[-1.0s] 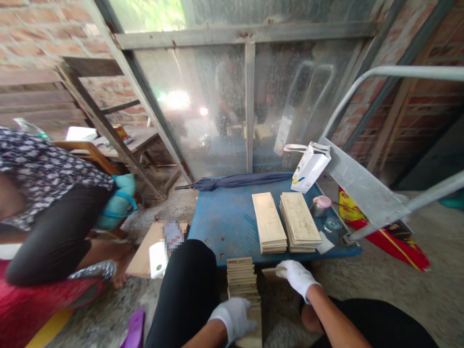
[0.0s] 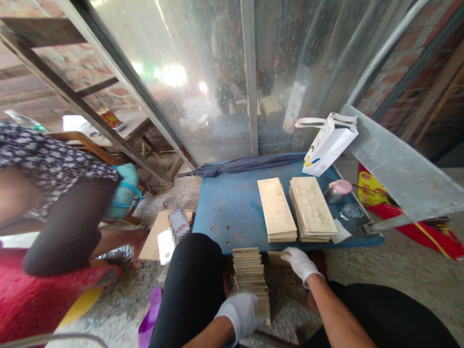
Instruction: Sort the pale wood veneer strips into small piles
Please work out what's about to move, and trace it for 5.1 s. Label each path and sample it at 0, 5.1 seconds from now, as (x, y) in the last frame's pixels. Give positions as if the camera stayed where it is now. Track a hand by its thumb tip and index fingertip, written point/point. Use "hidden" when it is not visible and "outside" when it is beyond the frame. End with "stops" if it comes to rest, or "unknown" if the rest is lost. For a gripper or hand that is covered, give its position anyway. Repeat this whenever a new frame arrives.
right hand: (283, 256)/(282, 254) (264, 286)/(263, 279)

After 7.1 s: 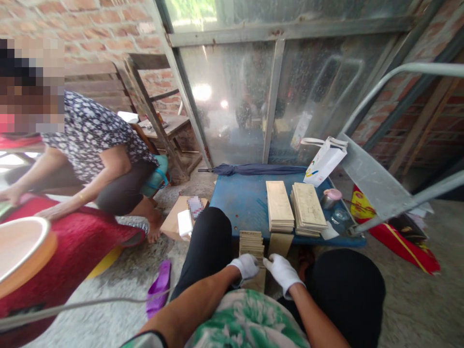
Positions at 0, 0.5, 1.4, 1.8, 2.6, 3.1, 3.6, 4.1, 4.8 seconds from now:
pale wood veneer strip: (279, 201) (279, 201) (279, 201) (279, 201) (278, 197) (278, 198) (292, 202) (301, 193) (290, 207)
left hand: (258, 268)/(257, 270) (261, 273)/(264, 274) (264, 270)/(268, 273) (262, 271)/(264, 274) (264, 275)/(264, 279) (266, 277)/(266, 278) unknown
right hand: (265, 259)/(268, 262) (266, 261)/(269, 266) (267, 261)/(268, 266) (274, 231)/(283, 227) (264, 212)/(287, 204) (269, 214)/(289, 205) (292, 208)/(292, 215) (307, 212)/(307, 209) (298, 208)/(300, 204)

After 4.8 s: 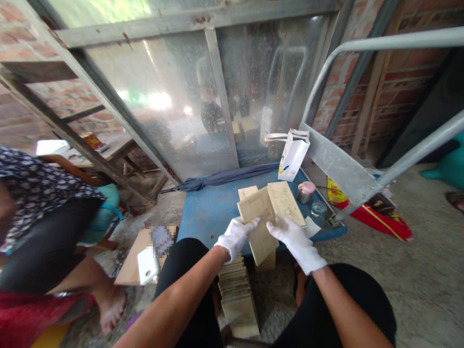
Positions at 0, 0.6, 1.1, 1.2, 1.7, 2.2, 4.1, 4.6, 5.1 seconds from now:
pale wood veneer strip: (260, 224) (265, 234) (266, 244) (267, 247) (262, 266) (259, 256) (245, 254) stops
pale wood veneer strip: (248, 194) (248, 194) (248, 194) (248, 194) (248, 194) (248, 194) (245, 207) (247, 208) (247, 221)
left hand: (261, 217)/(261, 218) (267, 245)/(266, 247) unknown
right hand: (268, 225)/(272, 215) (254, 245)/(281, 209) (254, 247)/(281, 217) (254, 250)/(280, 221) (260, 253)/(280, 234) (257, 252)/(282, 238) (245, 232)/(266, 215) (249, 234)/(267, 216) (255, 254)/(272, 240)

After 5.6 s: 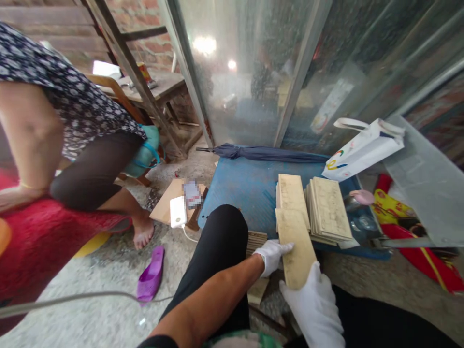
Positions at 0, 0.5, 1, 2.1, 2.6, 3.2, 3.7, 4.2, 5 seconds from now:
pale wood veneer strip: (297, 247) (300, 251) (313, 273) (294, 246) (285, 249) stops
pale wood veneer strip: (292, 194) (292, 194) (292, 194) (292, 194) (292, 194) (287, 199) (288, 196) (290, 197) (294, 246)
left hand: (295, 245)/(295, 245) (302, 257)/(299, 255) (311, 287)/(313, 286) (277, 293)/(275, 285) (276, 306)/(277, 302) (290, 301)/(286, 294) (291, 289)/(294, 285) (291, 264)/(289, 267) (294, 241)/(293, 238)
right hand: (287, 276)/(315, 264) (305, 250)/(342, 246) unknown

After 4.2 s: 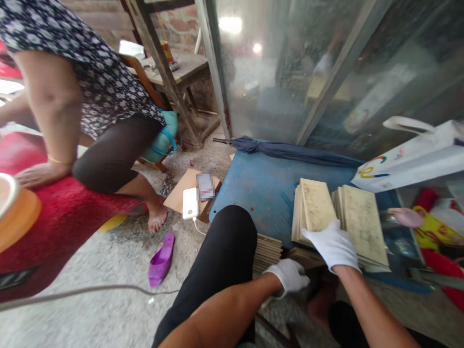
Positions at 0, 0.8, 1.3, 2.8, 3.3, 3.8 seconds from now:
pale wood veneer strip: (319, 209) (320, 270) (339, 293) (310, 261) (306, 257) (295, 262)
left hand: (309, 282)/(305, 283) (318, 260)/(314, 253) (329, 294)/(328, 286) (288, 316)/(289, 305) (293, 315)/(292, 305) unknown
right hand: (304, 229)/(333, 227) (309, 293)/(341, 289) unknown

